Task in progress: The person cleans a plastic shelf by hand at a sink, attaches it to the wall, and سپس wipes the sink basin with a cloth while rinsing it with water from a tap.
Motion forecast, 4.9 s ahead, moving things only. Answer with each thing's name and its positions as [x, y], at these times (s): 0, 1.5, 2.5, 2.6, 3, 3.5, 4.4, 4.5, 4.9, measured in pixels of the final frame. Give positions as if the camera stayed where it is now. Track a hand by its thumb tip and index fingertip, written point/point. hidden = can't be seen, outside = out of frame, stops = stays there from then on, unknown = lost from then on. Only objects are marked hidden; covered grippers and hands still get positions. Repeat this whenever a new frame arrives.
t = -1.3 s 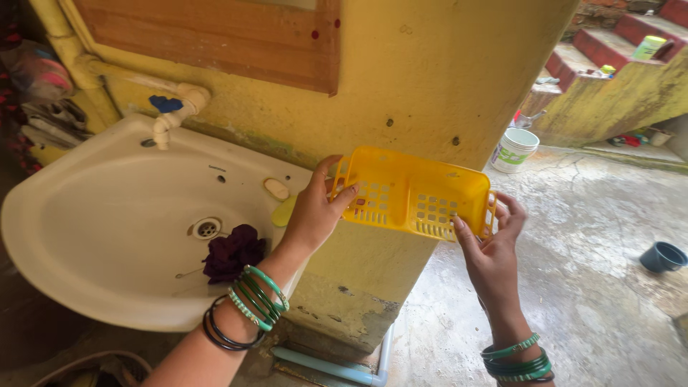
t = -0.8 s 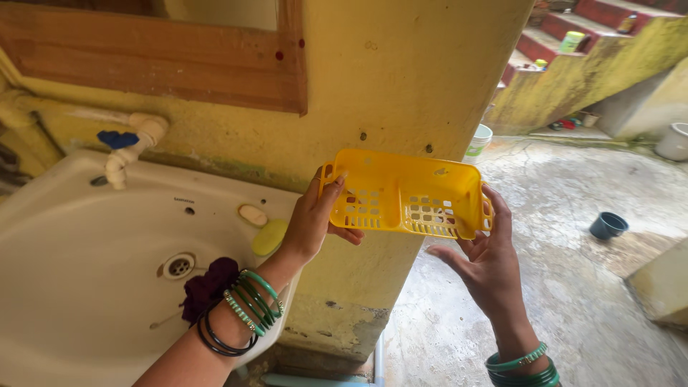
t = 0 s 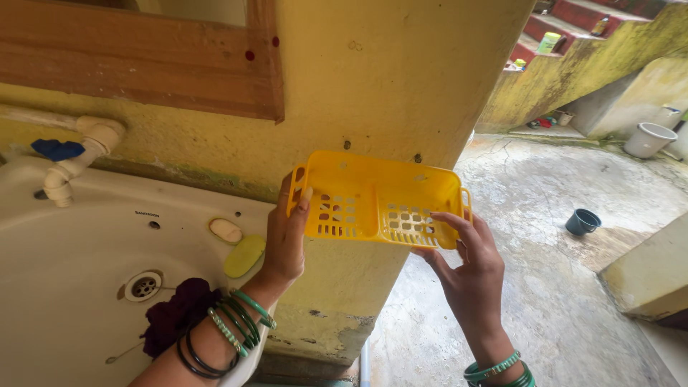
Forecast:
yellow plastic soap shelf: [378, 200] [384, 180] stops
left hand: [303, 200]/[309, 170] [311, 185]/[317, 161] [319, 187]/[325, 166] [318, 189]/[316, 161] [327, 189]/[337, 195] [328, 189]/[336, 199] [328, 190]/[336, 201] [325, 190]/[335, 197] [327, 192]/[335, 195]
right hand: [417, 251]/[433, 215] [419, 222]/[437, 209] [416, 231]/[431, 215] [419, 229]/[432, 214] [421, 227]/[436, 212] [421, 227]/[436, 211] [423, 230]/[439, 213] stops

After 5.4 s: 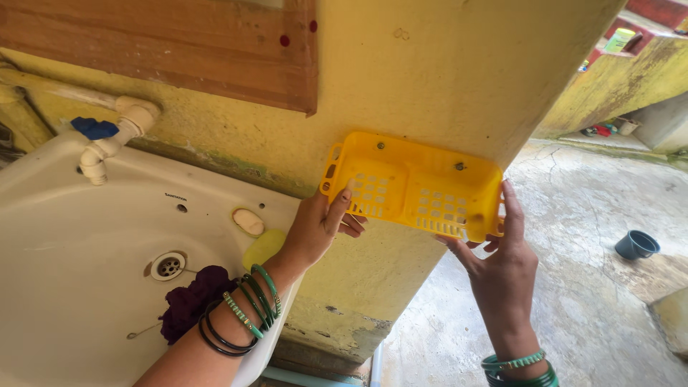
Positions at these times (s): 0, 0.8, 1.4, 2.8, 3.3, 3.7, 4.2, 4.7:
left hand: [347, 192]/[357, 193] [320, 173]/[332, 169] [329, 177]/[334, 191] [376, 224]/[372, 216] [361, 214]/[359, 214] [381, 230]/[380, 219] [394, 225]/[393, 202] [398, 223]/[397, 205]
right hand: [443, 238]/[505, 184] [478, 229]/[485, 220] [483, 227]/[511, 192] [443, 246]/[426, 230] [483, 243]/[469, 242] [431, 245]/[413, 232] [417, 235]/[409, 222] [414, 219]/[422, 196]

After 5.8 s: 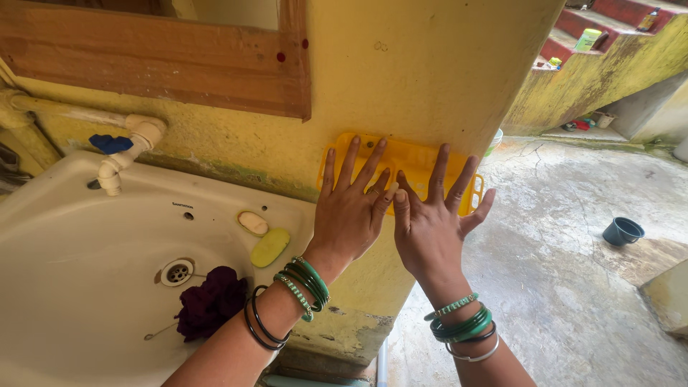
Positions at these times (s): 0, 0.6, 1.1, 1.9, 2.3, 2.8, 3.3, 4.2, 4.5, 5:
green soap bar: [270, 247] [270, 247] [270, 247] [270, 247] [270, 247] [270, 247] [267, 248] [263, 251] [268, 240] [310, 246]
left hand: [396, 193]/[387, 171] [371, 183]/[351, 161] [367, 203]/[338, 197] [402, 235]/[381, 213] [359, 212]/[333, 201] [387, 204]/[351, 200] [328, 221]/[327, 205] [237, 250]/[241, 241] [236, 250]/[243, 244] [287, 254]/[292, 237]
right hand: [401, 195]/[401, 180] [409, 199]/[419, 183] [438, 217]/[455, 212] [419, 234]/[410, 221] [449, 227]/[452, 217] [416, 207]/[427, 186] [391, 222]/[384, 215] [255, 264]/[268, 237] [274, 250]/[277, 236] [305, 260]/[311, 238]

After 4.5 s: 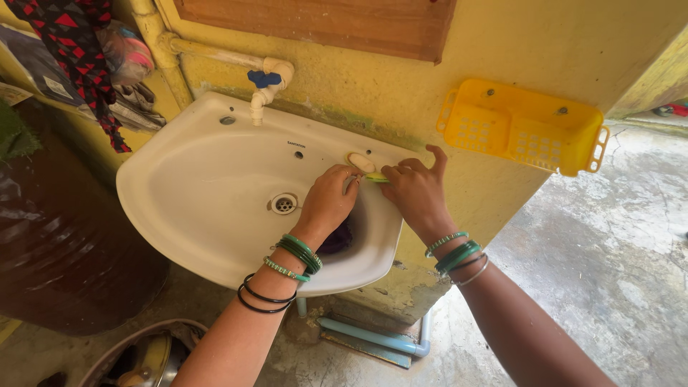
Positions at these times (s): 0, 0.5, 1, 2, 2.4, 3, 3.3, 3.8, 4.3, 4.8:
green soap bar: [377, 177] [431, 177] [519, 173] [515, 155] [539, 162] stops
small cream soap bar: [361, 161] [361, 161] [361, 161] [361, 161] [361, 161] [361, 161] [356, 170] [379, 165] [467, 136] [476, 130]
left hand: [356, 180]/[358, 177] [406, 185]/[409, 172] [500, 182]/[506, 170] [486, 170]/[489, 164] [436, 165]/[438, 153] [339, 184]/[333, 167] [343, 186]/[339, 169] [364, 185]/[360, 163] [422, 180]/[427, 156] [428, 183]/[431, 162]
right hand: [383, 186]/[386, 175] [429, 188]/[437, 169] [529, 180]/[536, 158] [537, 157]/[537, 146] [461, 167]/[460, 153] [355, 182]/[369, 148] [354, 180]/[356, 160] [380, 167]/[382, 151] [466, 149]/[474, 123] [479, 128]/[496, 108]

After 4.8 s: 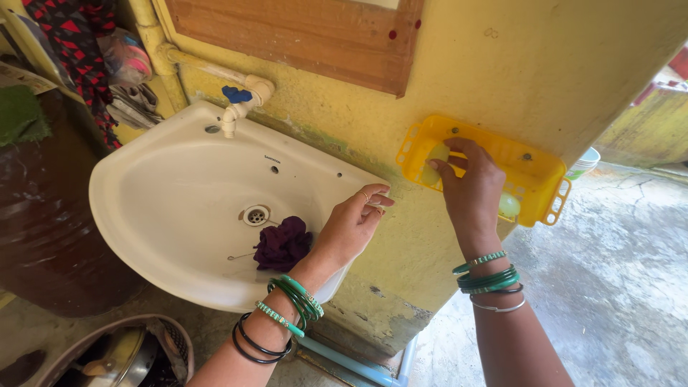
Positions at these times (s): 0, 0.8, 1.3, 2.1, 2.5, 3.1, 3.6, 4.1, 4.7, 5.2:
dark purple cloth: [283, 244] [283, 244] [276, 245] [257, 245] [275, 233] stops
thin metal tongue cleaner: [243, 256] [243, 256] [232, 245] [209, 221] [221, 172] [219, 171] [231, 182] [221, 175] [226, 181] [230, 185]
blue tap handle: [237, 95] [237, 95] [237, 95] [237, 95] [237, 95] [237, 95] [230, 92] [223, 89] [228, 92] hidden
left hand: [378, 210]/[385, 190] [228, 205]/[235, 189] [250, 264]/[253, 244] [205, 207]/[204, 206] [166, 200]/[182, 202] [207, 168]/[226, 185] [232, 156]/[238, 169] [220, 160]/[228, 164] [224, 143]/[235, 153] [232, 150]/[242, 159]
right hand: [433, 161]/[450, 143] [289, 241]/[278, 217] [296, 233]/[281, 224] [267, 265]/[251, 230] [251, 218]/[249, 187] [246, 181]/[247, 161] [205, 89]/[224, 93] [221, 94]/[239, 92] [225, 108]/[248, 101] [235, 100]/[242, 98]

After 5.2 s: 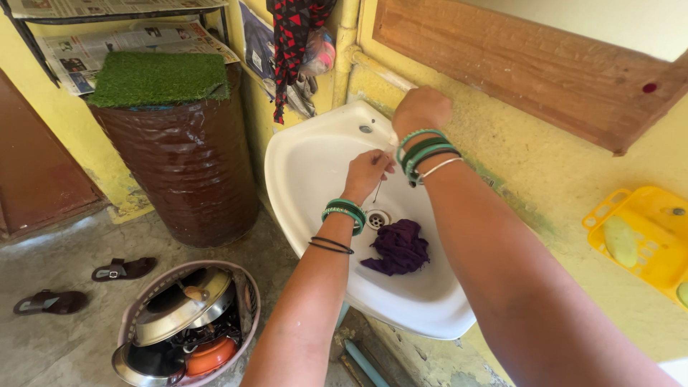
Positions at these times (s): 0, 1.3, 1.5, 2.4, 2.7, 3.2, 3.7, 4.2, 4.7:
thin metal tongue cleaner: [378, 187] [375, 153] [377, 159] [397, 172] [464, 181] [625, 194] [624, 185] [595, 215] [564, 248]
left hand: [389, 156]/[392, 166] [374, 151]/[379, 159] [376, 155]/[386, 161] [412, 143]/[406, 164] [496, 150]/[485, 178] outside/[680, 201] [670, 171]/[649, 202] [618, 204]/[585, 208] [349, 184]/[342, 182]
right hand: [410, 112]/[414, 111] [384, 149]/[382, 149] [389, 149]/[387, 147] [393, 211]/[404, 207] [459, 219]/[461, 198] [662, 195]/[654, 186] [666, 190]/[657, 183] [664, 161]/[659, 149] [385, 246]/[386, 221]

